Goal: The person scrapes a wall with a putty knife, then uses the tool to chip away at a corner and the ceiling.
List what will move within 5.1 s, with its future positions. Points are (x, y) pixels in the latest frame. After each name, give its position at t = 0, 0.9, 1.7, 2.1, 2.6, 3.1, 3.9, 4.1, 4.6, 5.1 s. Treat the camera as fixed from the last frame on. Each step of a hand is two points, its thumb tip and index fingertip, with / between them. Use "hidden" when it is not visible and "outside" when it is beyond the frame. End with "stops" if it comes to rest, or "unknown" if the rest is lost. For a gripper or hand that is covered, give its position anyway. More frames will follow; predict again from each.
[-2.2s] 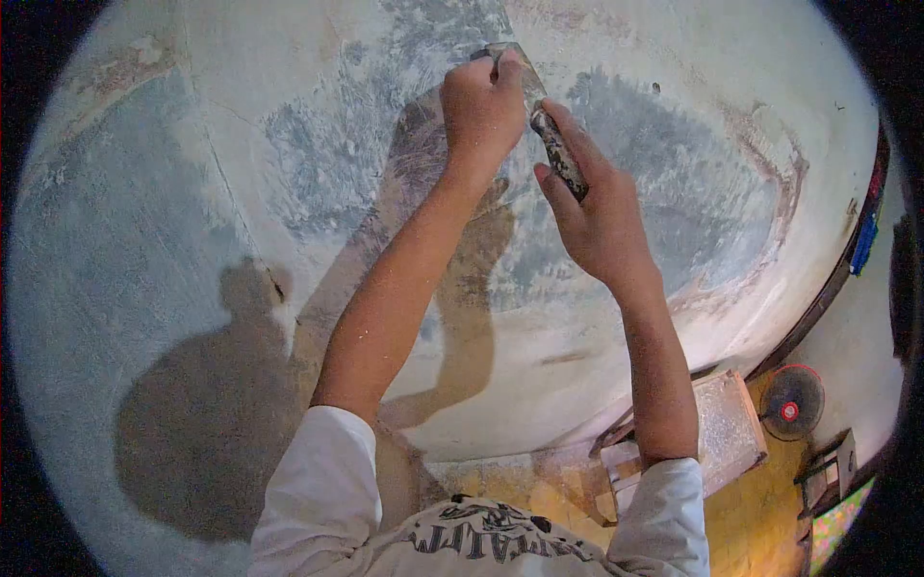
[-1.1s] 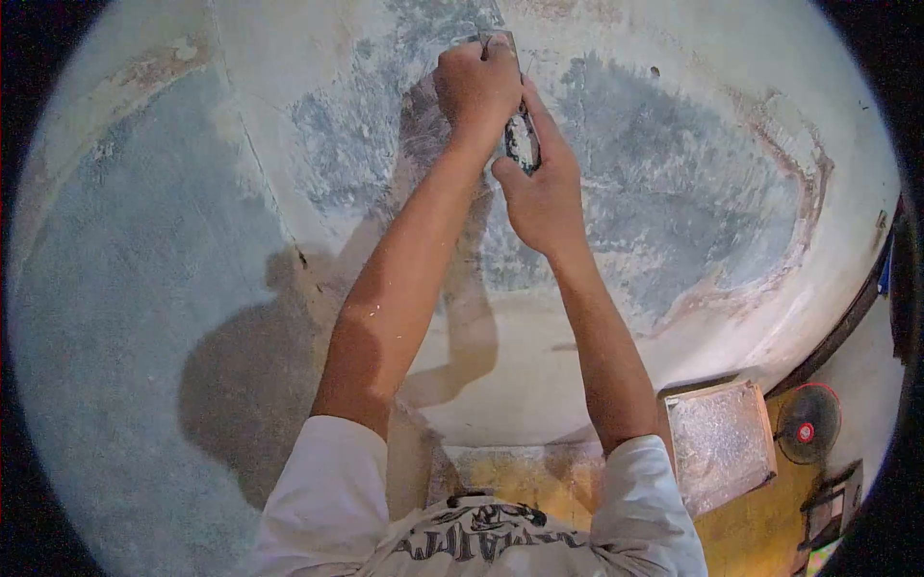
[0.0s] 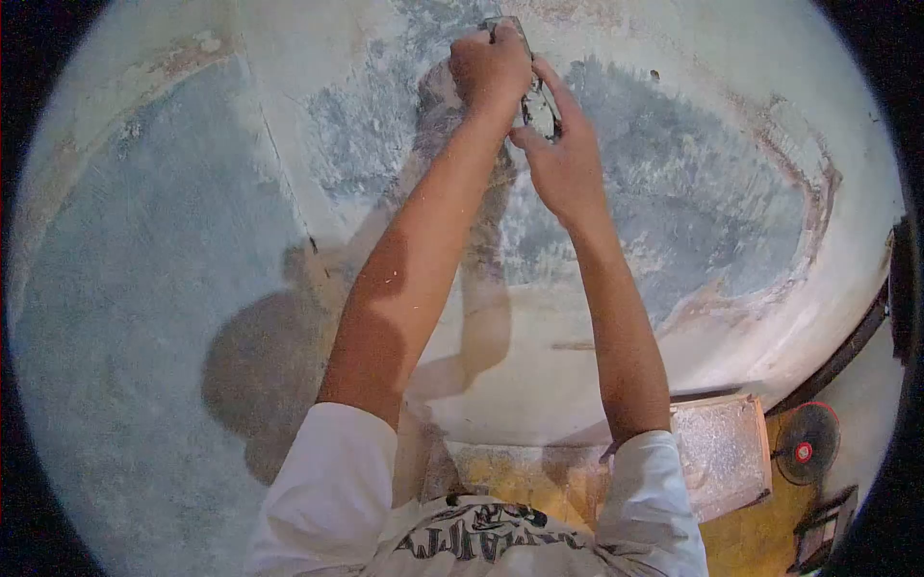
metal putty knife with mottled handle: (530, 81) (516, 103) (518, 87) (521, 88) (524, 77) (517, 80) (511, 103) (516, 95) (518, 83) (511, 78)
left hand: (505, 26)/(506, 53) (511, 39)/(528, 71) (507, 35)/(526, 66) (505, 33)/(525, 68) (500, 21)/(515, 51) (501, 24)/(521, 56) (500, 40)/(523, 73) (502, 37)/(526, 70) (498, 29)/(516, 55) (499, 26)/(508, 50)
right hand: (517, 128)/(539, 67) (521, 100)/(515, 117) (520, 91)/(513, 104) (524, 89)/(513, 106) (524, 75)/(510, 90) (520, 71)/(505, 88) (515, 101)/(504, 121) (522, 95)/(511, 110) (517, 78)/(513, 93) (513, 68)/(502, 79)

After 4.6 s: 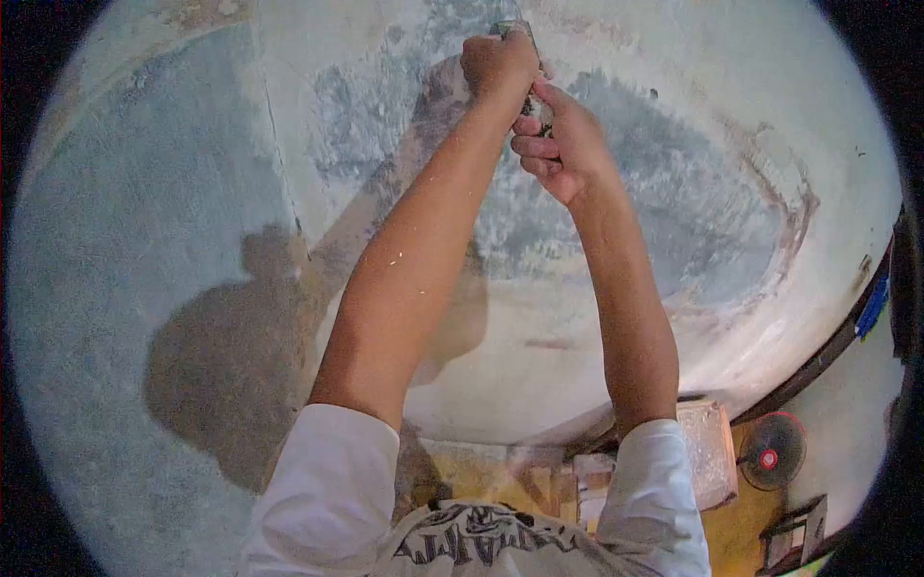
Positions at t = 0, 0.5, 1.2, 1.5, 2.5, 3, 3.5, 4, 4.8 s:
metal putty knife with mottled handle: (531, 85) (524, 80) (529, 77) (526, 74) (520, 113) (523, 107) (526, 94) (529, 92) (529, 65)
left hand: (517, 32)/(530, 59) (519, 30)/(522, 53) (510, 23)/(519, 48) (499, 14)/(508, 40) (513, 53)/(525, 88) (515, 50)/(532, 81) (520, 41)/(538, 72) (520, 34)/(533, 63) (522, 14)/(526, 43)
right hand: (535, 81)/(528, 95) (532, 72)/(519, 80) (531, 63)/(520, 73) (525, 63)/(517, 71) (526, 111)/(509, 124) (532, 104)/(514, 117) (529, 90)/(516, 99) (537, 88)/(526, 94) (535, 54)/(519, 63)

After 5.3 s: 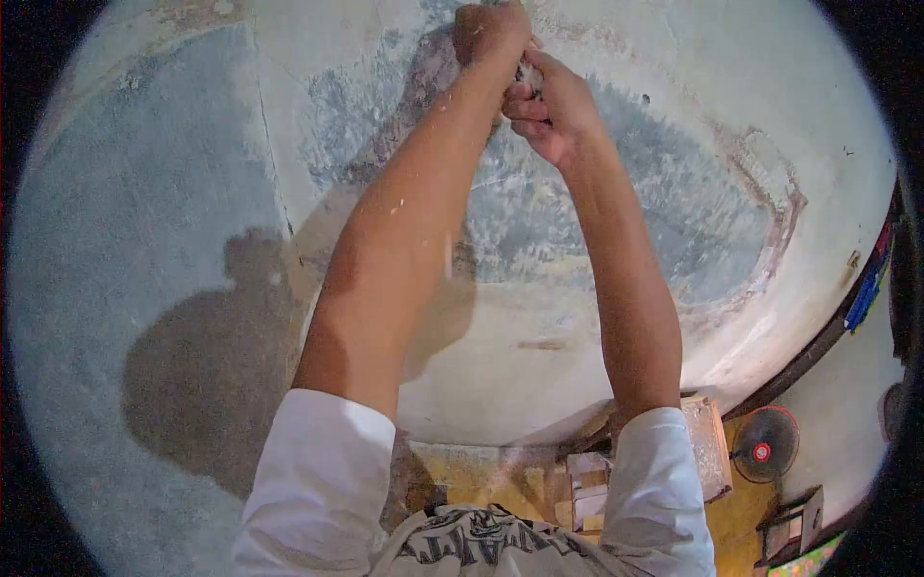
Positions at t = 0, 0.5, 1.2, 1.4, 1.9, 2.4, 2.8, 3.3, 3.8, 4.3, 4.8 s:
metal putty knife with mottled handle: (524, 58) (523, 108) (526, 96) (527, 91) (536, 101) (532, 88) (530, 84) (526, 73) (515, 104) (526, 114) (531, 111)
left hand: outside/(519, 33) (511, 48)/(532, 86) (522, 46)/(532, 74) (517, 38)/(522, 67) (529, 50)/(534, 75) (530, 33)/(534, 64) (491, 26)/(503, 57) (508, 23)/(509, 49) (507, 47)/(520, 76) (519, 57)/(535, 90) (527, 55)/(538, 84)
right hand: (525, 49)/(516, 52) (531, 106)/(520, 127) (535, 95)/(522, 99) (535, 87)/(515, 90) (543, 97)/(530, 103) (539, 83)/(526, 87) (534, 78)/(518, 74) (531, 68)/(516, 71) (522, 98)/(512, 121) (531, 111)/(522, 131) (537, 110)/(526, 131)

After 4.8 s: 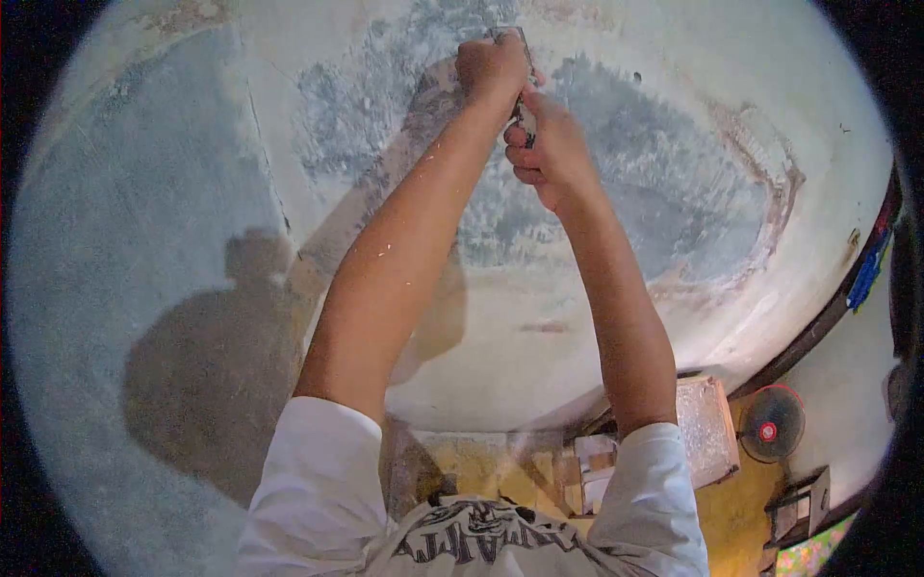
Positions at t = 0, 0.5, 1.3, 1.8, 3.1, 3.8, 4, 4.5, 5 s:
metal putty knife with mottled handle: (521, 92) (527, 82) (529, 72) (520, 56) (524, 207) (538, 235) (545, 244) (536, 256) (528, 127)
left hand: (515, 37)/(528, 65) (517, 25)/(533, 48) (518, 22)/(527, 48) (517, 13)/(504, 30) (531, 114)/(542, 169) (537, 153)/(553, 200) (543, 169)/(557, 209) (527, 180)/(543, 217) (525, 53)/(540, 86)
right hand: (527, 90)/(517, 112) (537, 78)/(528, 103) (535, 68)/(523, 75) (525, 44)/(515, 52) (535, 224)/(515, 247) (545, 257)/(522, 256) (552, 270)/(544, 232) (544, 272)/(519, 270) (538, 130)/(521, 157)

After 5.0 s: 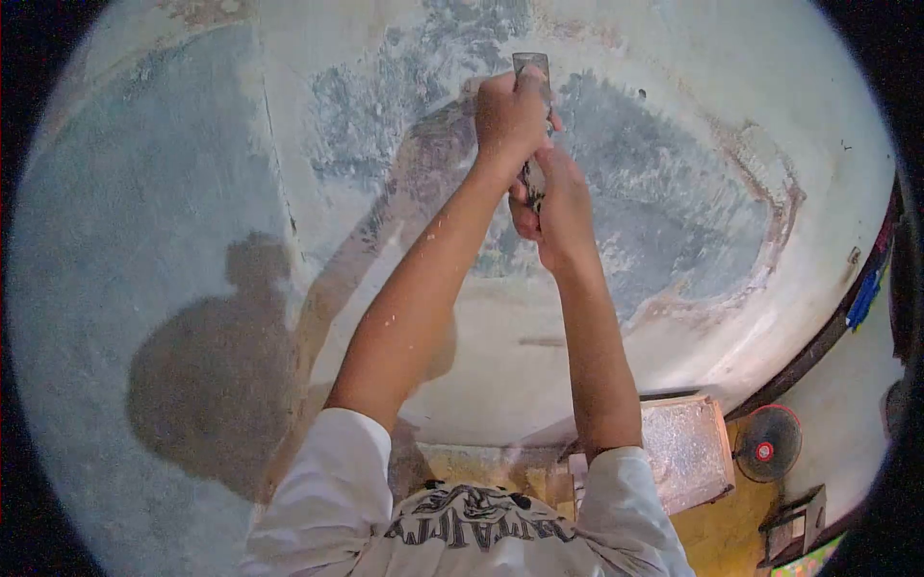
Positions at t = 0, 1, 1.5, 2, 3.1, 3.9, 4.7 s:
metal putty knife with mottled handle: (534, 138) (531, 68) (535, 80) (537, 71) (538, 57) (530, 63) (524, 54)
left hand: (534, 67)/(548, 99) (522, 18)/(528, 44) (527, 25)/(539, 53) (532, 24)/(542, 50) (523, 18)/(523, 35) (522, 20)/(518, 33) (522, 16)/(510, 27)
right hand: (544, 141)/(527, 167) (540, 65)/(529, 69) (538, 74)/(526, 90) (529, 81)/(544, 74) (537, 82)/(539, 43) (526, 89)/(532, 50) (503, 69)/(517, 39)

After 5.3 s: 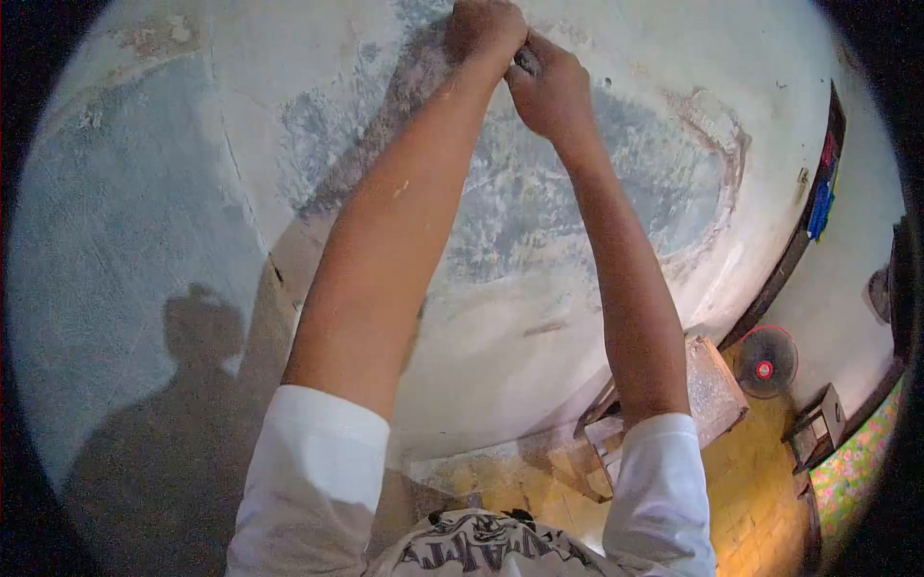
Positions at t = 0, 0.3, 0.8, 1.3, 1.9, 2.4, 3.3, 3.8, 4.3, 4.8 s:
metal putty knife with mottled handle: (514, 43) (509, 50) (510, 46) (513, 53) (519, 51) (567, 205) (576, 260) (537, 243) (471, 148) (461, 107)
left hand: outside/(480, 24) (496, 19)/(484, 30) (498, 16)/(481, 24) (500, 21)/(484, 27) (498, 9)/(492, 28) (556, 147)/(549, 176) (592, 254)/(563, 232) (557, 255)/(544, 236) (476, 147)/(484, 173) (448, 107)/(462, 125)
right hand: (507, 68)/(513, 40) (508, 76)/(511, 39) (504, 64)/(512, 36) (506, 69)/(515, 37) (522, 73)/(530, 31) (570, 263)/(581, 191) (585, 313)/(581, 254) (533, 288)/(550, 229) (511, 234)/(512, 182) (413, 83)/(438, 90)

